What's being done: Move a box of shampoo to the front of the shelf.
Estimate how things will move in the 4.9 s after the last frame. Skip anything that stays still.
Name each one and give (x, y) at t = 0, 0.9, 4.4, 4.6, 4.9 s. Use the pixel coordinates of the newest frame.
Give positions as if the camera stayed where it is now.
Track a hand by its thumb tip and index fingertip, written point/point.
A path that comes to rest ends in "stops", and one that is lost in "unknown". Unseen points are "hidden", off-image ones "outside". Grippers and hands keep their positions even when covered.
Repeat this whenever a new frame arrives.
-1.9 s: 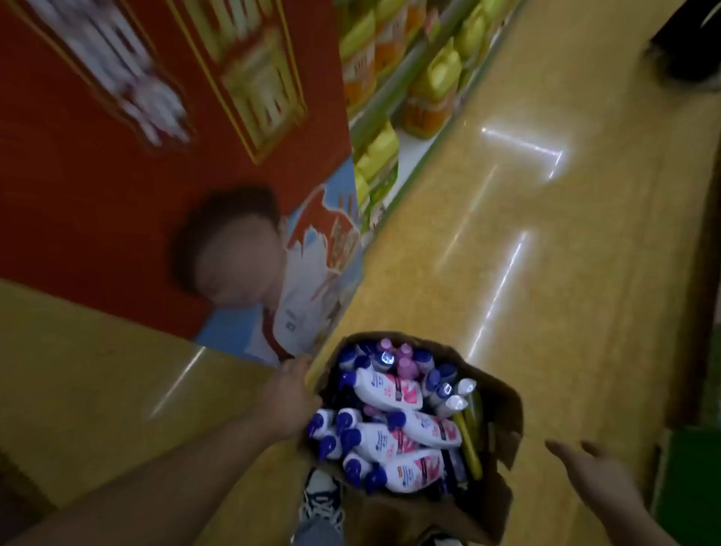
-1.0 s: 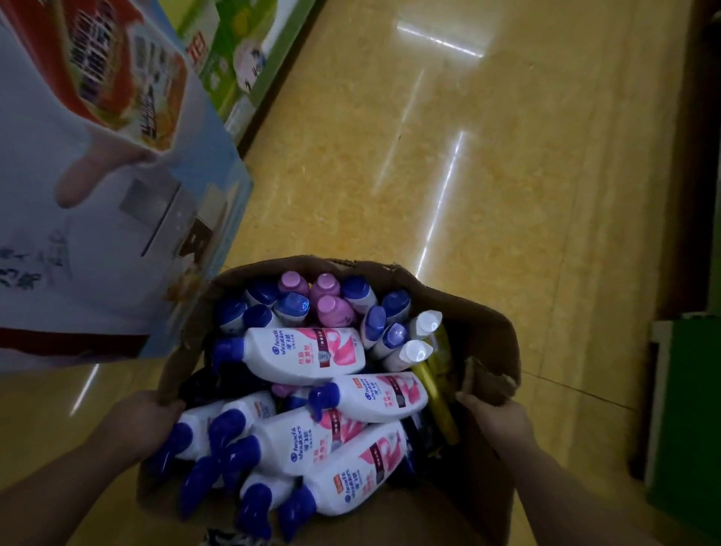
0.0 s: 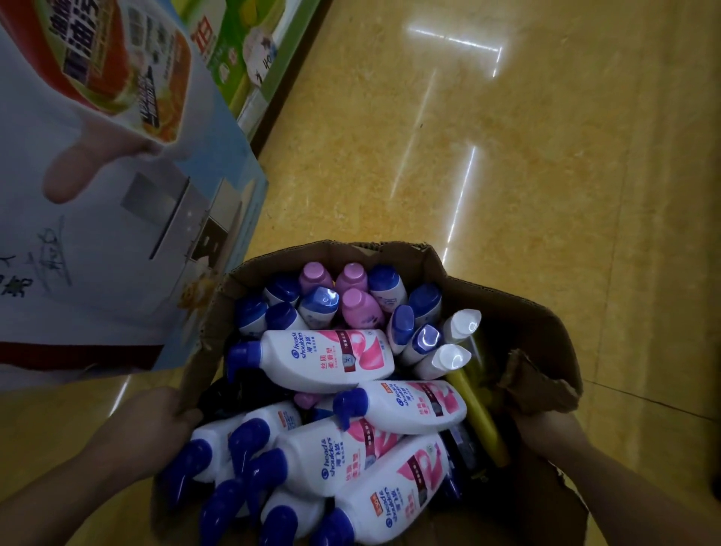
left hand: (194, 418)/(177, 445) (168, 453)/(149, 480) unknown
right hand: (511, 408)/(513, 422) (540, 434)/(535, 439) unknown

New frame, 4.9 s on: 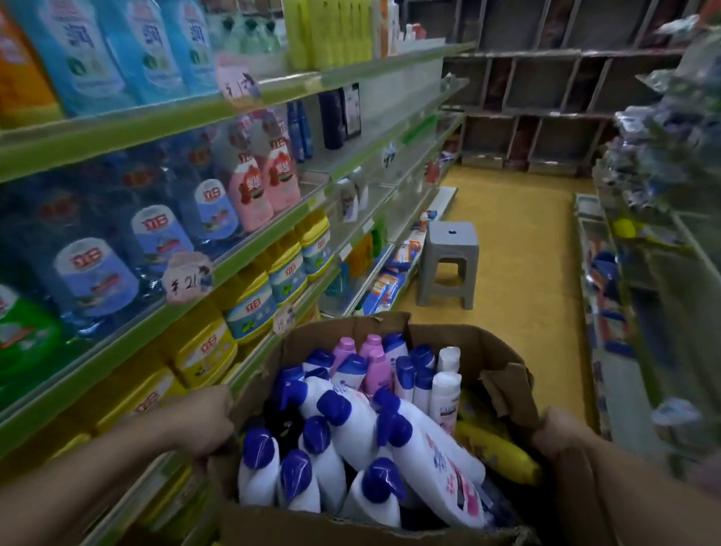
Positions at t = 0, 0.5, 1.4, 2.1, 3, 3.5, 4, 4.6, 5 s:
cardboard box of shampoo bottles: (394, 433) (410, 337) (472, 244) (472, 207) (459, 201) (449, 219) (451, 216) (454, 222) (458, 215)
left hand: (223, 440)/(208, 443) (300, 303)/(294, 303) (406, 215)/(405, 215) (433, 183)/(430, 186) (478, 182)/(476, 186) unknown
right hand: (537, 444)/(541, 445) (516, 335)/(519, 335) (547, 236)/(549, 236) (532, 198)/(534, 201) (495, 179)/(499, 179) (469, 184)/(471, 186) (461, 193)/(465, 191) (458, 198)/(463, 198) (471, 186)/(472, 187)

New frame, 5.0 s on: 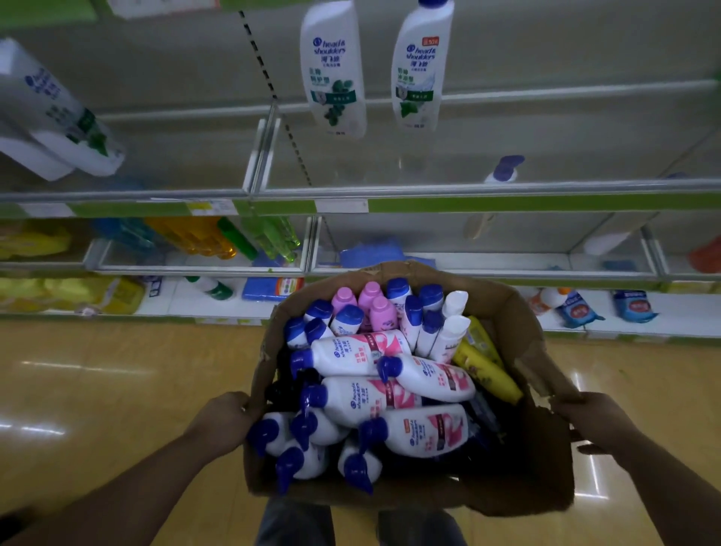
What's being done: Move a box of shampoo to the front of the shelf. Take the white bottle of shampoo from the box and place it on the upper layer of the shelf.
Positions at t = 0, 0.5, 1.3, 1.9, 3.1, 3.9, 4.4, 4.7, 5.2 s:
white and pink pump shampoo bottle with red tag: (422, 431) (422, 431) (420, 427) (434, 425) (469, 418) (511, 335) hidden hidden hidden
white and pink pump shampoo bottle with red tag: (430, 378) (430, 378) (430, 378) (427, 377) (439, 373) (380, 302) outside hidden hidden
left hand: (260, 404)/(253, 420) (257, 410)/(257, 410) (286, 457)/(295, 442) (380, 363)/(374, 353) (426, 359)/(410, 351) (393, 290)/(392, 251) unknown
right hand: (556, 412)/(560, 417) (509, 429)/(510, 415) (372, 449)/(373, 402) (427, 423)/(434, 390) (459, 415)/(483, 394) (520, 350)/(532, 305) unknown

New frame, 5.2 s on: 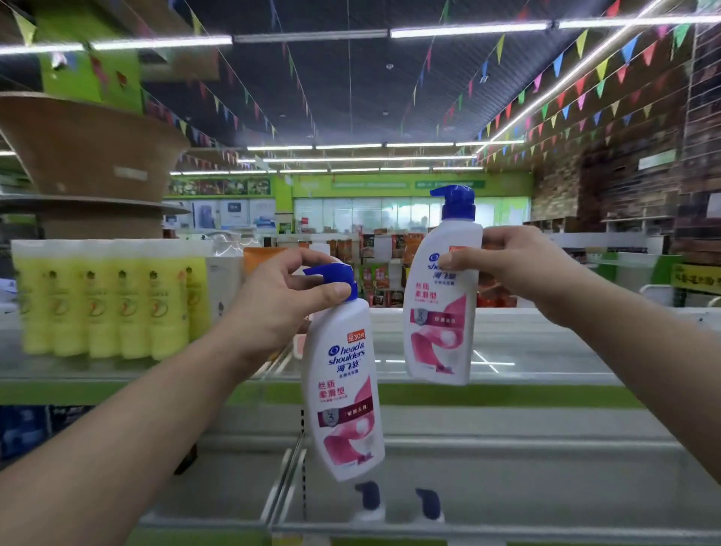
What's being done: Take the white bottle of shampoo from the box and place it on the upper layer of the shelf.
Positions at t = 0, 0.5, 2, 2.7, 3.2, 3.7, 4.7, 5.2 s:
white and pink pump shampoo bottle with red tag: (443, 295) (387, 284) (377, 278) hidden hidden hidden hidden hidden
white and pink pump shampoo bottle with red tag: (342, 381) (301, 378) (341, 347) (381, 301) (381, 299) (381, 298) hidden hidden
left hand: (350, 292)/(339, 267) (299, 296)/(295, 273) (344, 260)/(337, 238) (298, 373)/(292, 348) (282, 422)/(282, 400) (289, 462)/(284, 424) outside outside
right hand: (441, 263)/(446, 256) (383, 269)/(396, 255) (340, 353)/(339, 330) (377, 306)/(382, 299) (375, 307)/(380, 295) (376, 309)/(379, 301) outside outside

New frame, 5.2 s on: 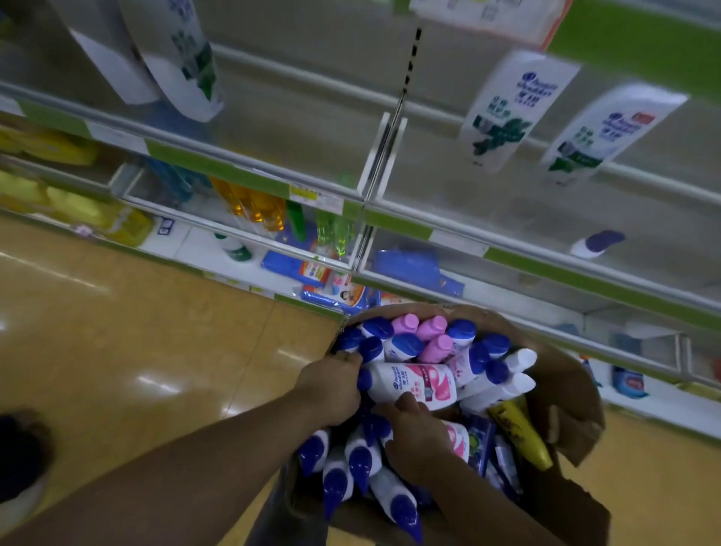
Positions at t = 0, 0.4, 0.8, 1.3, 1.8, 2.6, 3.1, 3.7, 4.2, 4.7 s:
large white and pink pump shampoo bottle: (428, 439) (426, 436) (424, 438) (450, 440) (481, 442) hidden hidden hidden hidden hidden
large white and pink pump shampoo bottle: (408, 384) (410, 383) (410, 384) (416, 388) (438, 388) hidden hidden hidden hidden hidden
left hand: (354, 387)/(355, 366) (354, 382)/(355, 374) (371, 385)/(358, 374) (380, 388)/(365, 375) (423, 378)/(409, 365) outside unknown
right hand: (388, 434)/(374, 400) (384, 426)/(372, 400) (405, 437)/(400, 407) (446, 438)/(429, 405) (482, 454)/(489, 425) unknown

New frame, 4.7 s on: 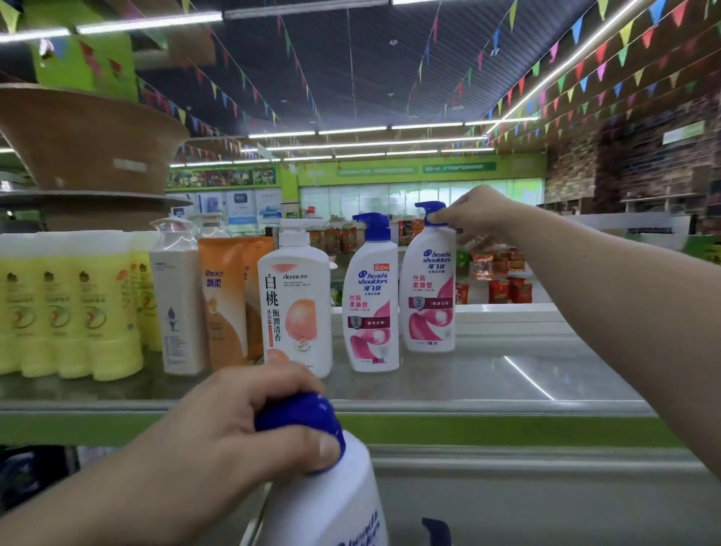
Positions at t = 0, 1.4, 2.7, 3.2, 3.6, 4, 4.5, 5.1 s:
large white and pink pump shampoo bottle: (327, 501) (471, 301) (437, 295) (421, 358) hidden hidden hidden hidden
left hand: (329, 462)/(332, 413) (370, 255)/(365, 248) (315, 482)/(320, 455) outside outside outside outside outside
right hand: (428, 219)/(446, 227) (456, 328)/(463, 309) (429, 317)/(438, 304) (402, 518)/(408, 493) outside outside unknown

